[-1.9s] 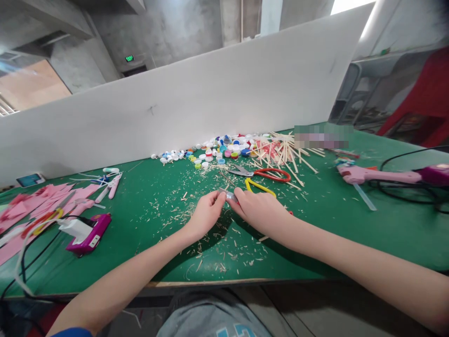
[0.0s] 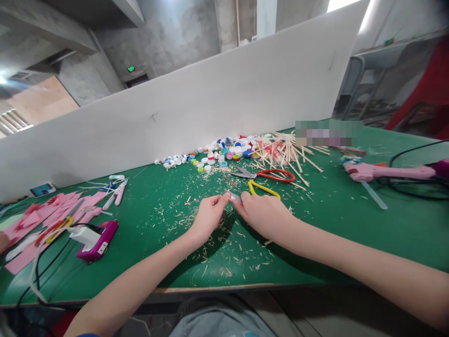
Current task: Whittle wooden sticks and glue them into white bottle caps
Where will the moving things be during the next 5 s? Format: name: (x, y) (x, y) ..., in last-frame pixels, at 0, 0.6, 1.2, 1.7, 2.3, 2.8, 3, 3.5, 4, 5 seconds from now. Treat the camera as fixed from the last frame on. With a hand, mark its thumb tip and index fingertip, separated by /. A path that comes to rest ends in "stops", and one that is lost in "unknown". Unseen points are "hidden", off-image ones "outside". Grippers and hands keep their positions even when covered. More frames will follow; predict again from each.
red utility knife: (235, 198) (236, 199) (238, 194) (245, 178) hidden hidden hidden (228, 217) (227, 215) (226, 212)
short wooden stick: (229, 193) (229, 192) (232, 188) (223, 189) (211, 194) (217, 204) (219, 207) stops
left hand: (230, 193)/(220, 210) (231, 192)/(222, 208) (230, 192)/(220, 209) (220, 196)/(220, 199) (214, 195)/(214, 195) (213, 189)/(216, 197) (216, 193)/(218, 201) (221, 195)/(217, 203) stops
right hand: (235, 200)/(248, 205) (235, 200)/(248, 204) (242, 193)/(254, 198) (244, 184)/(255, 192) (243, 189)/(247, 192) (242, 201)/(244, 202) (239, 210)/(237, 211) (231, 217)/(240, 217) stops

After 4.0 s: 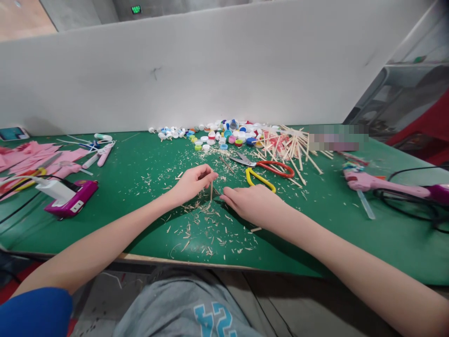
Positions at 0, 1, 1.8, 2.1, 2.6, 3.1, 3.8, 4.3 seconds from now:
right hand: (222, 197)/(231, 200) (223, 198)/(231, 201) (221, 199)/(231, 206) (221, 200)/(232, 208) (222, 198)/(231, 201) (223, 199)/(231, 202) (222, 201)/(233, 210) (222, 200)/(231, 203)

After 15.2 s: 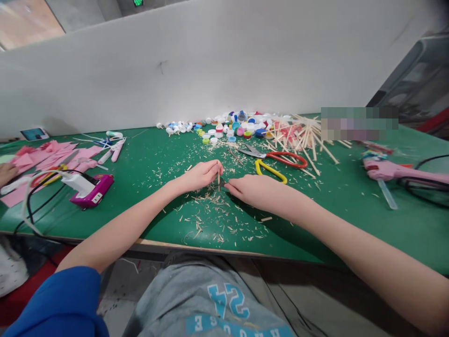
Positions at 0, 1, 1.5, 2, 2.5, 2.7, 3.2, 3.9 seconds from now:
red utility knife: (224, 184) (223, 185) (224, 191) (225, 184) (223, 187) (223, 188) (224, 190) (257, 184)
right hand: (228, 186)/(237, 194) (227, 188)/(237, 197) (228, 192)/(243, 204) (228, 186)/(239, 194) (227, 189)/(236, 199) (226, 189)/(241, 200) (224, 192)/(244, 200) (242, 161)/(241, 155)

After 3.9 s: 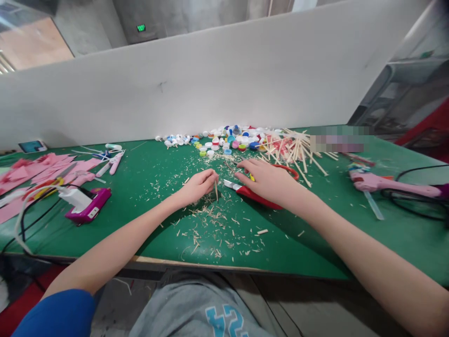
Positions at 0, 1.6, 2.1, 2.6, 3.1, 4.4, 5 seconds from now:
short wooden stick: (216, 189) (240, 183) (240, 183) (240, 183) (240, 183) hidden hidden
white bottle cap: hidden hidden hidden (206, 130) (219, 146) (217, 190) (218, 190)
thin metal awl: hidden (235, 171) (235, 171) (235, 171) (235, 171) hidden (222, 162)
left hand: (218, 174)/(215, 184) (215, 143)/(214, 139) (213, 127)/(212, 127) (207, 134)/(207, 131) (219, 145)/(217, 146) (214, 194)/(216, 187) (218, 193)/(217, 189)
right hand: (236, 174)/(236, 168) (253, 172)/(246, 178) (262, 167)/(254, 175) (258, 174)/(253, 182) (257, 173)/(253, 179) (231, 162)/(230, 166) (222, 152)/(226, 160)

